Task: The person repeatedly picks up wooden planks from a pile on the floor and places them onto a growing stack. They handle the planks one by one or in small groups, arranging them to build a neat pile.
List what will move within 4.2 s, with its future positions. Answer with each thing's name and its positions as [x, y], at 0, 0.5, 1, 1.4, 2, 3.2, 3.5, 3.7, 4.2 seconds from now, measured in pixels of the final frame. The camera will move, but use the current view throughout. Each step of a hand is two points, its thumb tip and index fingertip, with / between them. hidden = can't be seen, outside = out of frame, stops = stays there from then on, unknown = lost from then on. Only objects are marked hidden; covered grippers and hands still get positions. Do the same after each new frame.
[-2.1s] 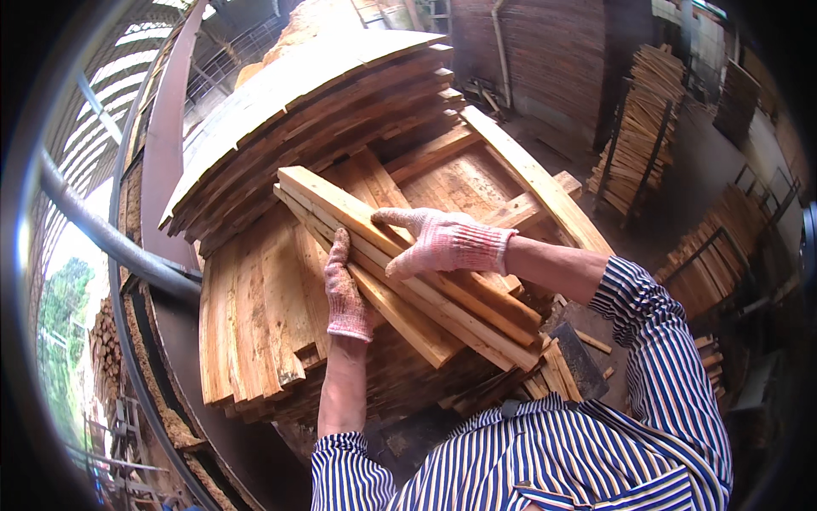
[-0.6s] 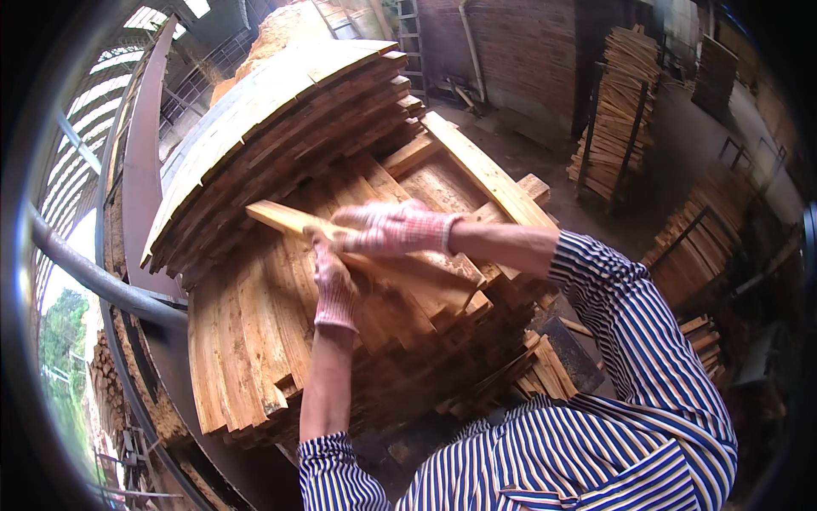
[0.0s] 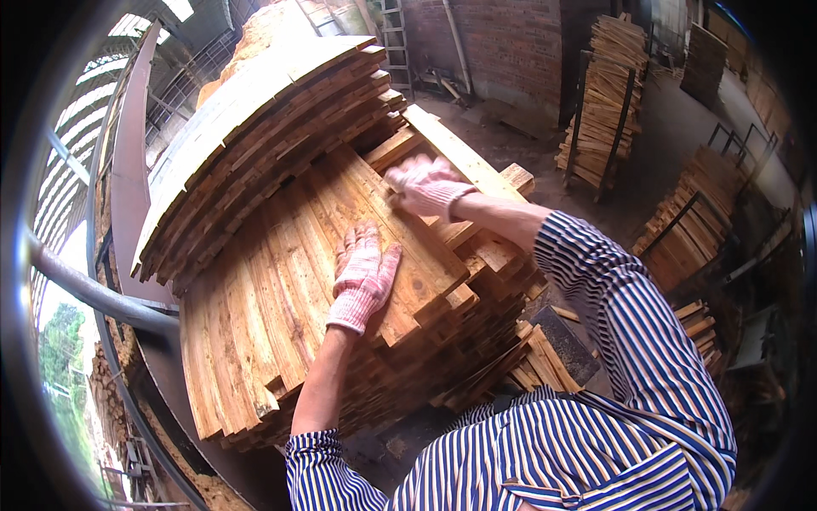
long narrow wooden plank: [470, 162] [390, 173] [208, 264] [210, 292] hidden hidden hidden hidden hidden
large bundle of wooden planks: hidden hidden hidden hidden [502, 363] [500, 357] [503, 369] [489, 366] [507, 399]
left hand: [398, 250]/[368, 225] [433, 332]/[405, 286] [387, 415]/[390, 397] [388, 424]/[390, 408] [432, 420]/[431, 419] [479, 375]/[463, 369] [477, 379]/[476, 382] [471, 382]/[470, 382] [506, 387]/[500, 394]
right hand: [402, 189]/[402, 173] [417, 193]/[399, 155] [222, 265]/[208, 263] [215, 281]/[207, 254] [536, 349]/[548, 346] [490, 374]/[487, 373] [492, 385]/[495, 382] [494, 385]/[503, 383] [513, 398]/[504, 399]

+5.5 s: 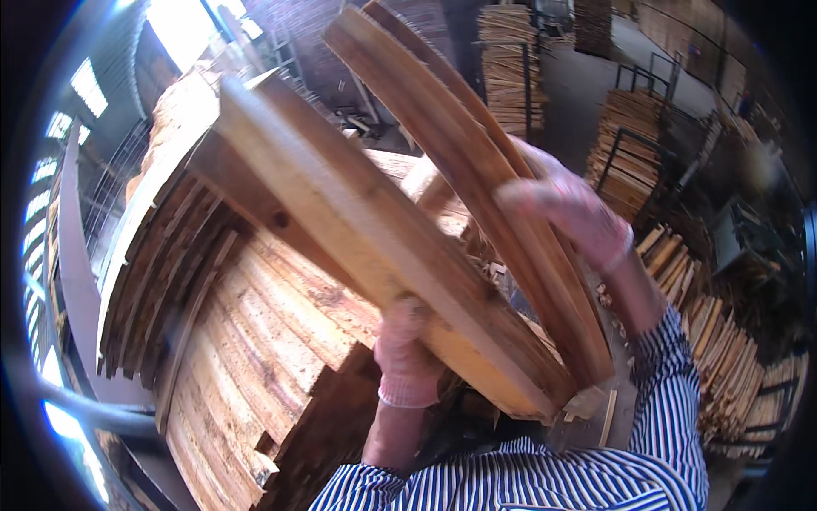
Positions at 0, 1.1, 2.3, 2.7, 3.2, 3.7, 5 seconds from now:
large bundle of wooden planks: [415, 255] [334, 292] [327, 282] [345, 250] [362, 265] [383, 275] [164, 336]
left hand: [405, 311]/[416, 255] [257, 298]/[271, 281] [245, 298]/[272, 279] [254, 255]/[282, 237] [291, 232]/[313, 220] [272, 230]/[308, 217] [152, 340]/[169, 338]
right hand: [500, 202]/[470, 136] [382, 175]/[367, 146] [327, 174]/[332, 174] [303, 269]/[284, 228] [364, 167]/[357, 164] [370, 166]/[355, 143] [205, 296]/[175, 296]

